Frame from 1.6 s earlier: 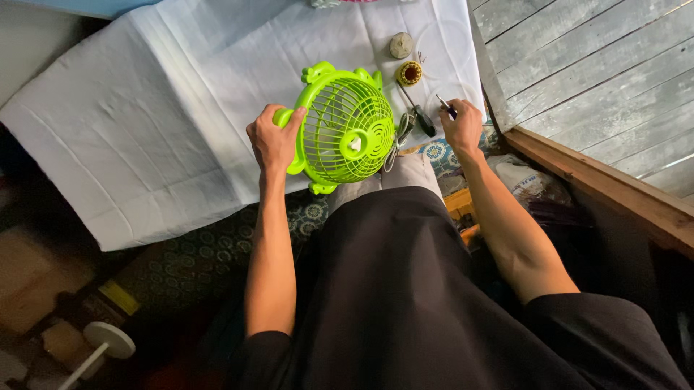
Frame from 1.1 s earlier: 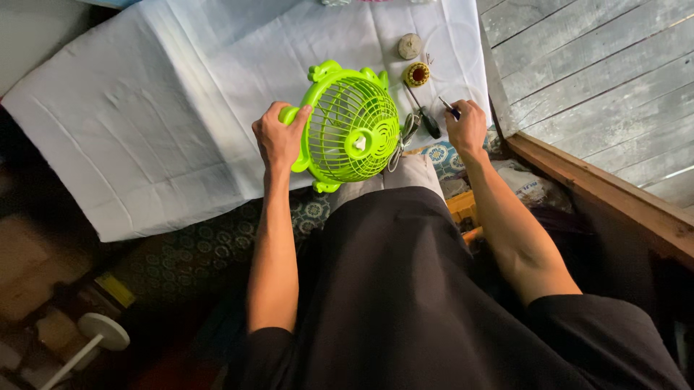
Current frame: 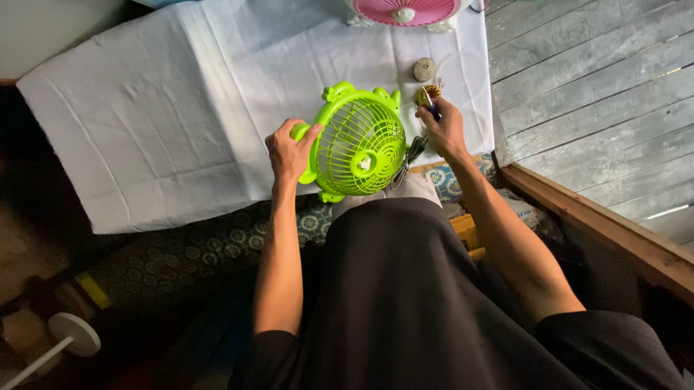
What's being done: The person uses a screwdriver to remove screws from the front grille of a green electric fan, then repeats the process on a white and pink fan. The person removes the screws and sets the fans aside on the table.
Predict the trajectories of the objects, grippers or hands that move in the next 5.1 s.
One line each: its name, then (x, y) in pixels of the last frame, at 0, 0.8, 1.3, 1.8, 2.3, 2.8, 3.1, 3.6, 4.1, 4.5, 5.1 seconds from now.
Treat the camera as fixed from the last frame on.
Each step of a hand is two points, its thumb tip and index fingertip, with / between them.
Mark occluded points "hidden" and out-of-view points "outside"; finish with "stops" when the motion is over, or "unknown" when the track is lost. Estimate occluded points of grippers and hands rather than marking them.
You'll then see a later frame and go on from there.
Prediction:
green electric fan: (355, 144) (337, 130) (330, 137) (328, 136) (331, 133) (326, 135) (326, 136) (327, 136) (325, 139) stops
small blue-handled screwdriver: (432, 105) (427, 95) (406, 110) (398, 121) (398, 113) (405, 114) (404, 116) (398, 116) (395, 116) (389, 109) (385, 91)
left hand: (319, 126)/(305, 128) (292, 144)/(280, 141) (288, 164)/(278, 156) (288, 162)/(277, 138) (285, 149)/(282, 134) (278, 149)/(279, 133) (278, 151)/(279, 134) (278, 152)/(279, 136) (277, 155)/(280, 139) (282, 158)/(281, 143) (283, 160)/(281, 142)
right hand: (422, 110)/(422, 112) (413, 97)/(409, 101) (394, 110)/(395, 112) (389, 121)/(391, 121) (387, 114)/(388, 115) (394, 114)/(392, 119) (393, 117)/(392, 121) (388, 117)/(386, 121) (384, 117)/(382, 121) (375, 114)/(374, 117) (372, 96)/(376, 93)

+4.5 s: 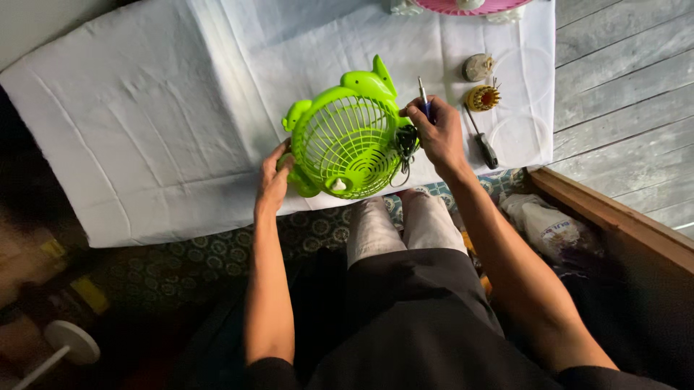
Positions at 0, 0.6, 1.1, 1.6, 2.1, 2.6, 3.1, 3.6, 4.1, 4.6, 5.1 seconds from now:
green electric fan: (346, 139) (349, 138) (347, 137) (348, 137) (350, 138) (353, 137) (356, 141) (360, 145) stops
small blue-handled screwdriver: (425, 103) (418, 80) (405, 75) (396, 77) (403, 74) (412, 74) (412, 78) (411, 80) (414, 98) stops
left hand: (295, 156)/(294, 138) (296, 159)/(294, 138) (296, 161)/(293, 139) (297, 160)/(294, 140) (298, 159)/(294, 139) (300, 162)/(295, 140) (312, 149)/(309, 150) (312, 136)/(311, 131) (311, 138)/(310, 135) stops
right hand: (408, 108)/(405, 112) (403, 86)/(408, 82) (396, 80)/(401, 75) (393, 81)/(395, 75) (392, 77)/(402, 67) (398, 85)/(402, 74) (395, 89)/(401, 80) (398, 88)/(404, 76) (417, 101)/(413, 91) (416, 102)/(411, 92) (411, 99)/(407, 90)

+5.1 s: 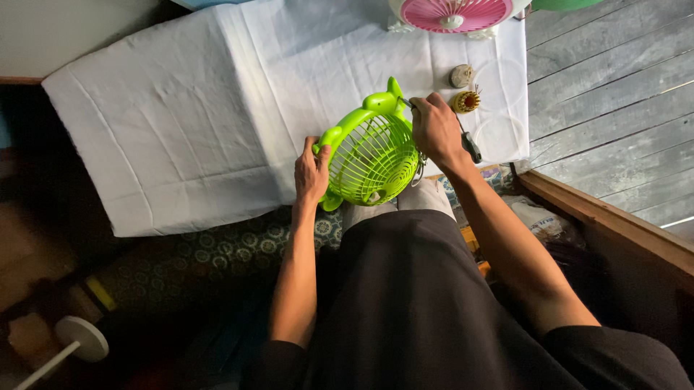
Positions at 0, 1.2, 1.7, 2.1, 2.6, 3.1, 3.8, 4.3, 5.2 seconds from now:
left hand: (328, 145)/(324, 144) (342, 143)/(330, 137) (360, 132)/(339, 127) (359, 128)/(349, 113) (359, 125)/(346, 105) (366, 122)/(348, 89) (376, 105)/(367, 94) (375, 107)/(365, 99) (375, 108)/(366, 93)

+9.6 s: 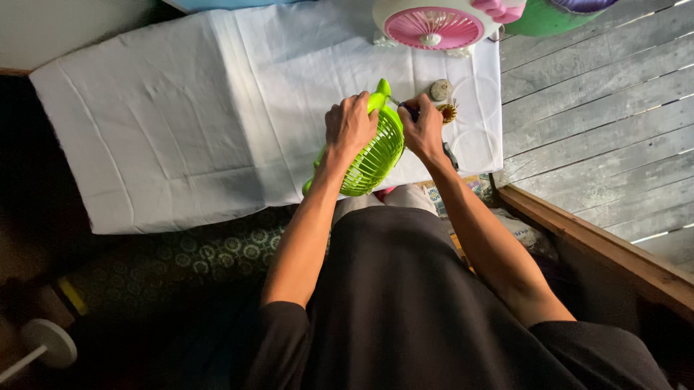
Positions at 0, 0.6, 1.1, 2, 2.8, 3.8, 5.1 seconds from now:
right hand: (402, 107)/(410, 107) (402, 111)/(409, 108) (401, 111)/(408, 108) (401, 109)/(408, 109) (398, 113)/(407, 111) (397, 112)/(397, 108) (400, 110)/(398, 117)

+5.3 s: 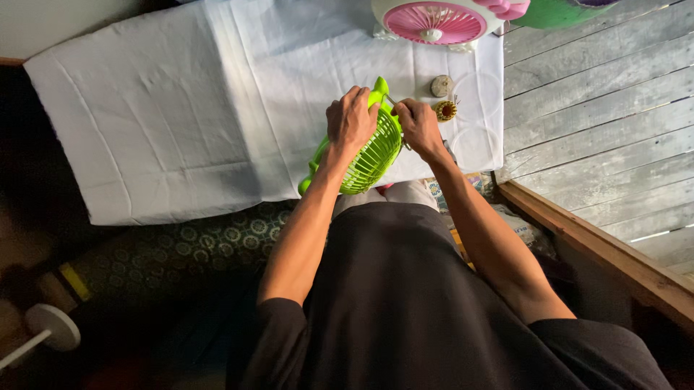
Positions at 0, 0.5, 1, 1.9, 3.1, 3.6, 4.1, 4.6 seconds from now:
small blue-handled screwdriver: (399, 108) (399, 109) (403, 111) (440, 155) (429, 159) (425, 164) hidden hidden
left hand: (377, 103)/(369, 93) (377, 103)/(368, 95) (379, 104)/(369, 92) (382, 106)/(371, 88) (385, 106)/(374, 89) (384, 107)/(372, 91) (383, 110)/(371, 90) (360, 132)/(336, 106)
right hand: (400, 105)/(397, 113) (397, 106)/(393, 117) (410, 111)/(403, 117) (440, 161)/(444, 155) (424, 166)/(436, 160) (439, 137)/(441, 136) (382, 141)/(403, 103) (383, 136)/(396, 114)

